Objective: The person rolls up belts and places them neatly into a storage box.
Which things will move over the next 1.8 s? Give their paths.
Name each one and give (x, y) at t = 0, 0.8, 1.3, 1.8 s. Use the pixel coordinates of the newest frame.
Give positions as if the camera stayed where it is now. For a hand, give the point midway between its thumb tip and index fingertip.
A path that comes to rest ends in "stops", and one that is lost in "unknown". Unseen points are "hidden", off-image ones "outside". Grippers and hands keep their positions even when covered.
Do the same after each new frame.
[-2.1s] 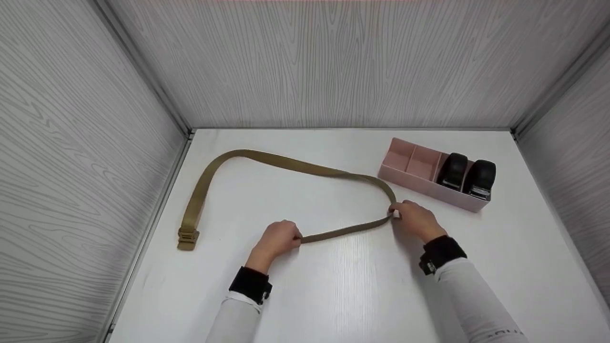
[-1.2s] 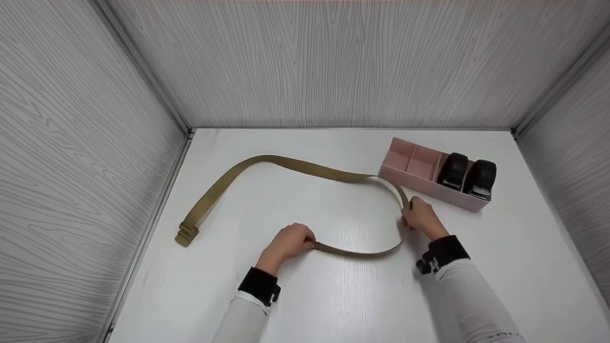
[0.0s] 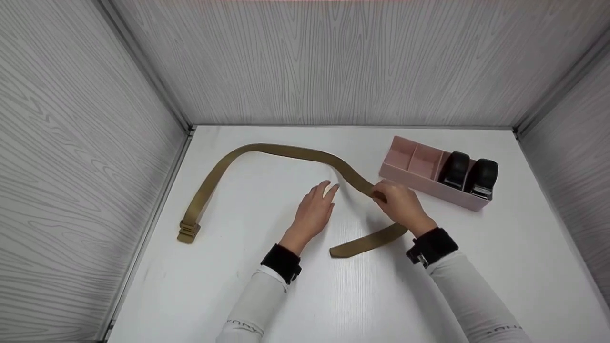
khaki canvas belt: (303, 153) (297, 152) (291, 147) (291, 147)
right hand: (369, 192) (373, 203) (410, 216) (414, 214)

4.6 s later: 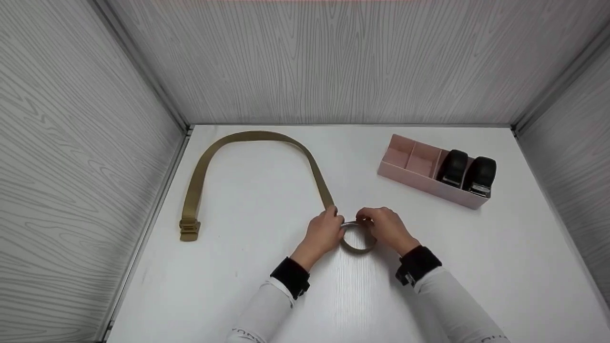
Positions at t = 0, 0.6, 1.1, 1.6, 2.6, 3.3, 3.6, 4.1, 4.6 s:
khaki canvas belt: (285, 138) (286, 139) (286, 140) (285, 140) (362, 173) (391, 176) (400, 180) stops
left hand: (337, 220) (336, 219) (340, 225) (332, 222) (309, 216) (308, 213) (320, 216) (324, 219) (328, 220)
right hand: (357, 216) (362, 221) (352, 213) (341, 219) (381, 212) (371, 211) (342, 227) (342, 219) (343, 222)

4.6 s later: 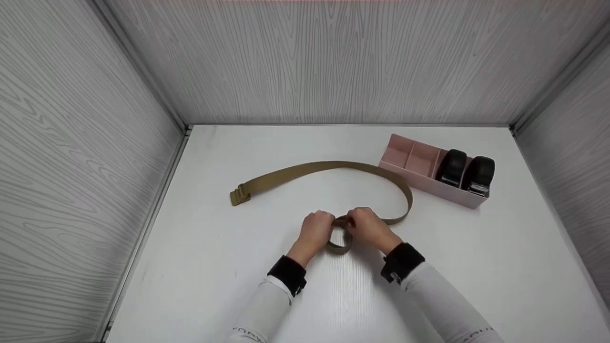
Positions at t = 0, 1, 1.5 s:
left hand: (328, 219) (322, 221) (308, 216)
right hand: (342, 222) (344, 224) (385, 214)

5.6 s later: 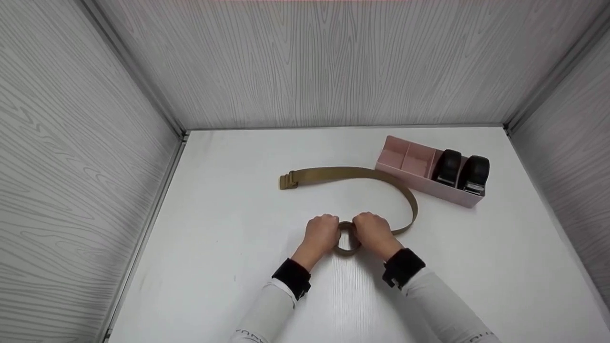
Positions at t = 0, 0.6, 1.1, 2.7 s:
khaki canvas belt: (401, 231) (404, 211) (401, 213) hidden

